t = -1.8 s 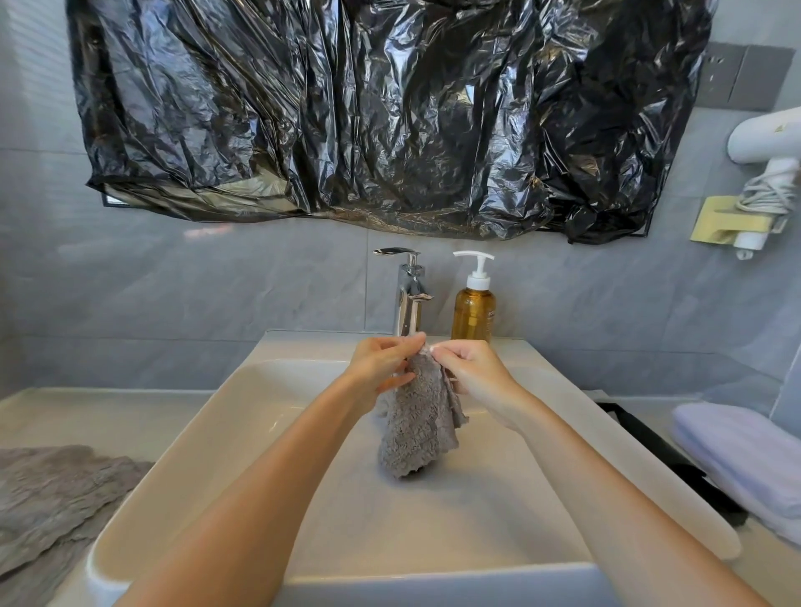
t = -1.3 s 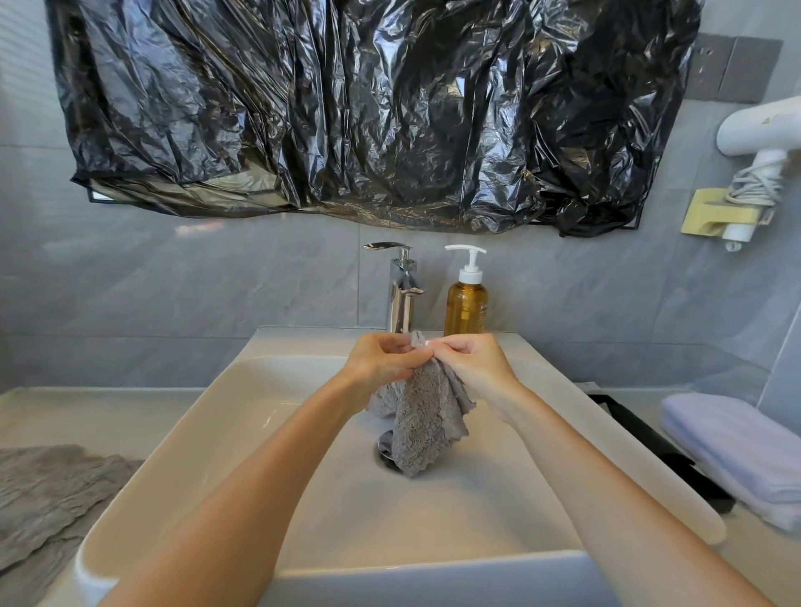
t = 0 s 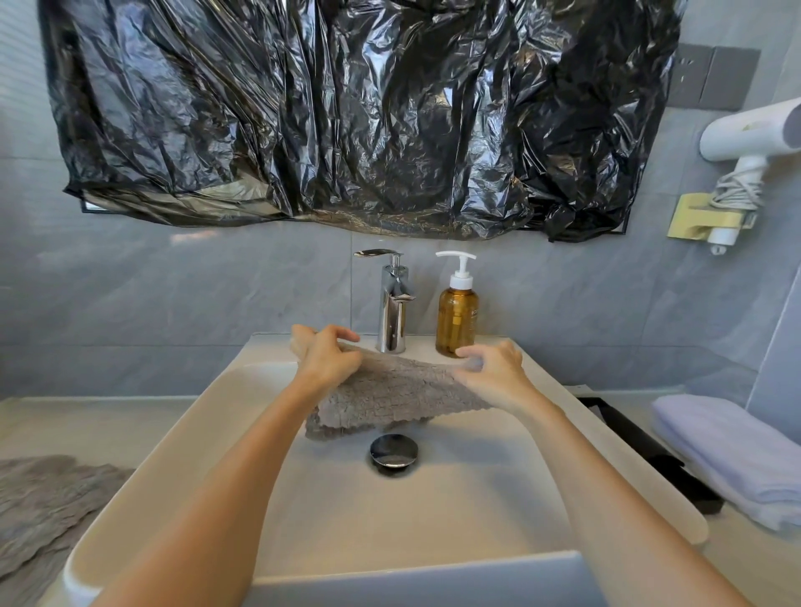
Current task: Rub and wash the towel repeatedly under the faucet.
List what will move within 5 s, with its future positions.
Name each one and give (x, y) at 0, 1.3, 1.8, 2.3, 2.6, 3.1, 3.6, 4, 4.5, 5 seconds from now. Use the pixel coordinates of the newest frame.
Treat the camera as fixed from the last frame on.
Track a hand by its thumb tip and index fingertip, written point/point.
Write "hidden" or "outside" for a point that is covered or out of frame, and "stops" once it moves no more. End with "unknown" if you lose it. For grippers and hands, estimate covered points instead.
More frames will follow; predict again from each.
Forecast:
small gray towel: (394, 392) (413, 443) (418, 442) (413, 446) (411, 439) (442, 405) (440, 364) (413, 390) (414, 407) (427, 414)
left hand: (346, 350)/(357, 340) (395, 333)/(411, 356) (397, 329)/(411, 356) (385, 336)/(401, 357) (383, 321)/(405, 352) (443, 334)/(436, 346) (379, 349)/(385, 348) (381, 322)/(399, 333) (373, 340)/(393, 347) (393, 319)/(398, 332)
right hand: (449, 366)/(453, 356) (410, 336)/(397, 357) (407, 349)/(393, 364) (402, 349)/(399, 371) (404, 341)/(396, 364) (448, 313)/(439, 331) (507, 319)/(504, 322) (424, 338)/(413, 333) (395, 331)/(405, 343) (400, 337)/(398, 347)

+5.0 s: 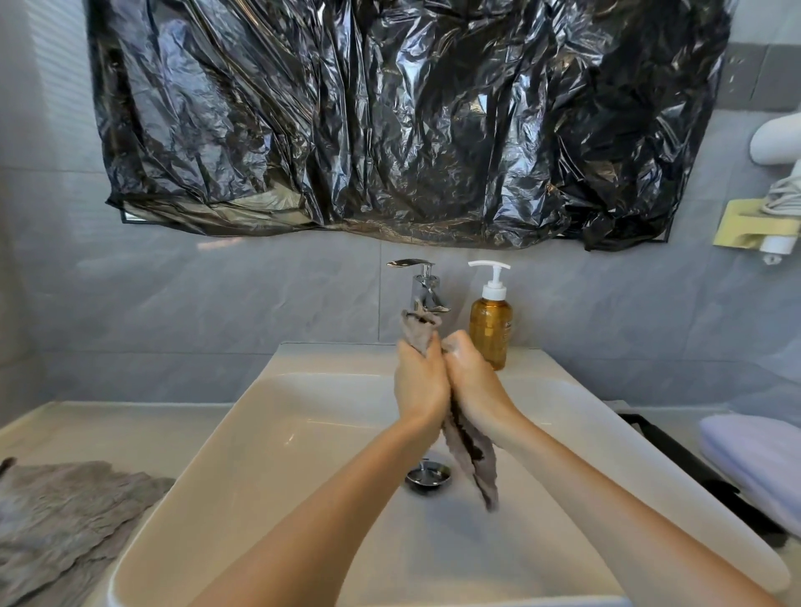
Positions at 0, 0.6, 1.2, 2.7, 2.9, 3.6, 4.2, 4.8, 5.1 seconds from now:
small gray towel: (463, 432) (437, 440) (454, 372) (433, 422) (435, 425) (456, 427) (440, 425) (486, 389) (562, 413)
left hand: (427, 332)/(431, 344) (412, 323)/(430, 345) (400, 310)/(398, 347) (418, 336)/(433, 364) (417, 330)/(436, 353) (441, 331)/(458, 364) (425, 331)/(441, 362) (465, 327)/(454, 341) (528, 417)/(516, 388)
right hand: (435, 351)/(433, 360) (426, 366)/(424, 377) (524, 331)/(516, 336) (435, 349)/(434, 360) (441, 342)/(443, 357) (451, 337)/(449, 349) (437, 342)/(443, 361) (513, 320)/(494, 322) (525, 305)/(529, 299)

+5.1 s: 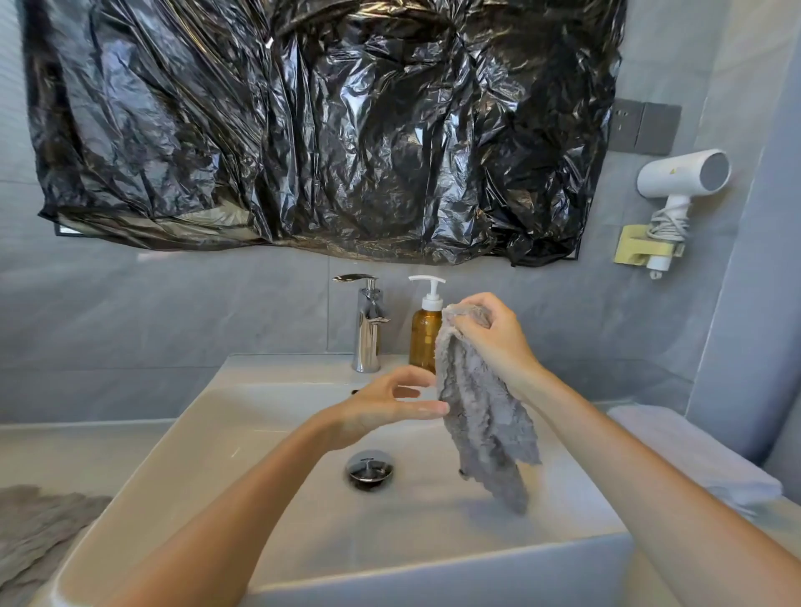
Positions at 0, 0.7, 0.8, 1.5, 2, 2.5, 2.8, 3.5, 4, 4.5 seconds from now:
small gray towel: (482, 407) (417, 414) (403, 426) (445, 425) (409, 408) (377, 443) (366, 445) (364, 456) (398, 398) (387, 391)
left hand: (450, 411)/(445, 388) (370, 345)/(383, 358) (350, 345)/(358, 364) (405, 406)/(396, 370) (361, 351)/(373, 374) (371, 344)/(386, 364) (354, 349)/(366, 371) (363, 364)/(377, 384) (393, 350)/(368, 357) (371, 352)/(395, 371)
right hand: (452, 316)/(454, 310) (434, 394)/(443, 368) (440, 379)/(455, 357) (502, 363)/(497, 373) (436, 373)/(465, 397) (393, 334)/(381, 364) (375, 348)/(371, 381) (374, 350)/(368, 382) (430, 327)/(412, 340) (397, 333)/(404, 360)

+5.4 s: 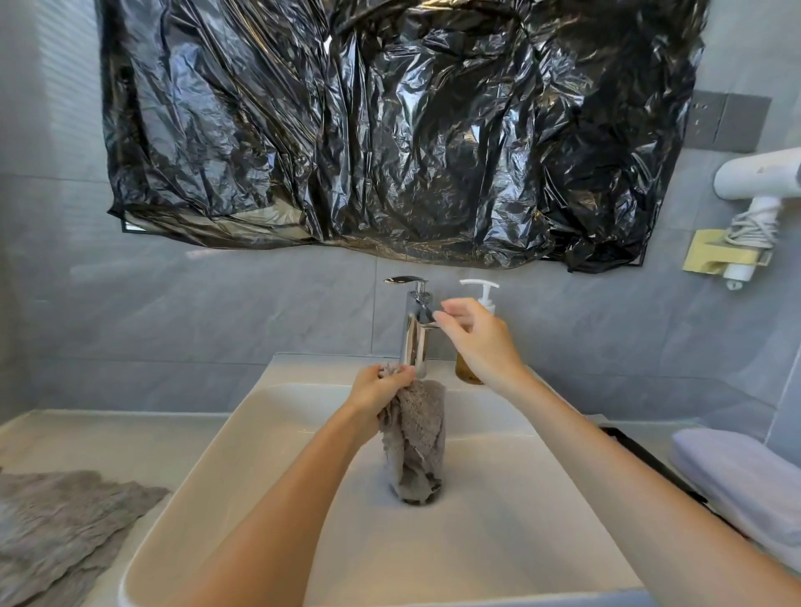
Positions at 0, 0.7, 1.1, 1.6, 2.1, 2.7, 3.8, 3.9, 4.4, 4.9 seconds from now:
small gray towel: (414, 436) (410, 414) (416, 409) (418, 406) (414, 412) (455, 392) (414, 397) (415, 393) (456, 419) (464, 425)
left hand: (418, 372)/(417, 376) (415, 357)/(408, 352) (413, 359)/(410, 351) (415, 358)/(410, 348) (423, 354)/(419, 340) (422, 355)/(414, 365) (362, 314)/(364, 315) (359, 313)/(360, 320) (415, 348)/(421, 358) (442, 366)/(428, 344)
right hand: (437, 311)/(439, 303) (380, 278)/(392, 284) (386, 270)/(387, 272) (390, 261)/(398, 269) (460, 326)/(454, 333) (447, 336)/(459, 348) (439, 371)/(448, 373) (446, 346)/(449, 344) (501, 334)/(491, 335) (509, 329)/(503, 343)

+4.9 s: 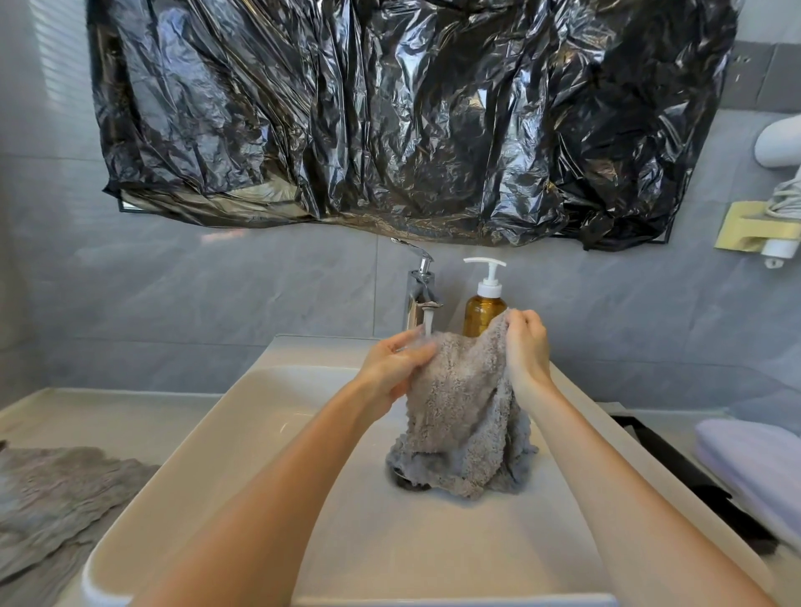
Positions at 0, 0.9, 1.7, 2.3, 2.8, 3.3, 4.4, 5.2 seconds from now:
small gray towel: (463, 411) (444, 401) (432, 401) (424, 417) (444, 423) (433, 443) (428, 425) (430, 435)
left hand: (440, 348)/(427, 326) (387, 317)/(387, 304) (378, 309)/(377, 302) (373, 315)/(377, 307) (424, 332)/(423, 357) (424, 331)/(438, 364) (409, 328)/(401, 332) (440, 334)/(444, 355)
right hand: (514, 310)/(506, 324) (483, 316)/(473, 321) (480, 315)/(466, 321) (426, 360)/(436, 368) (441, 326)/(437, 332) (438, 332)/(424, 361) (425, 351)/(437, 377) (437, 341)/(435, 365)

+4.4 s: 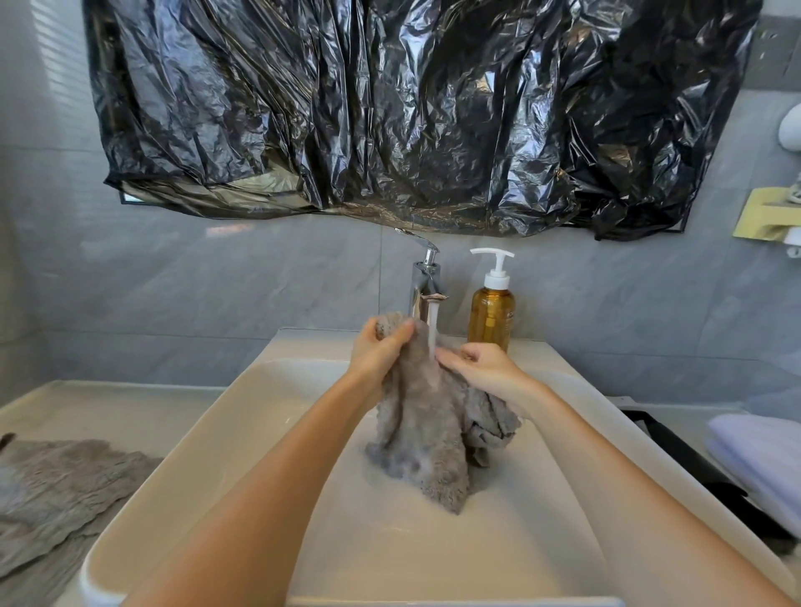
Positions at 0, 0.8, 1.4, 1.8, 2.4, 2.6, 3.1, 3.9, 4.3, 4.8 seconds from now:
small gray towel: (433, 419) (435, 430) (410, 392) (425, 418) (428, 408) (421, 406) (430, 397) (420, 430) (433, 399) (445, 376)
left hand: (414, 321)/(405, 325) (446, 327)/(450, 348) (373, 295)/(382, 319) (411, 337)/(430, 349) (401, 322)/(389, 315) (384, 306)/(383, 299) (415, 354)/(394, 363) (410, 328)/(419, 348) (400, 309)/(408, 329) (449, 373)/(427, 327)
right hand: (430, 345)/(443, 371) (442, 334)/(440, 359) (420, 362)/(424, 357) (420, 333)/(418, 327) (449, 349)/(446, 312) (411, 364)/(422, 340) (455, 348)/(457, 353) (420, 338)/(411, 357) (448, 324)/(448, 340) (459, 326)/(447, 312)

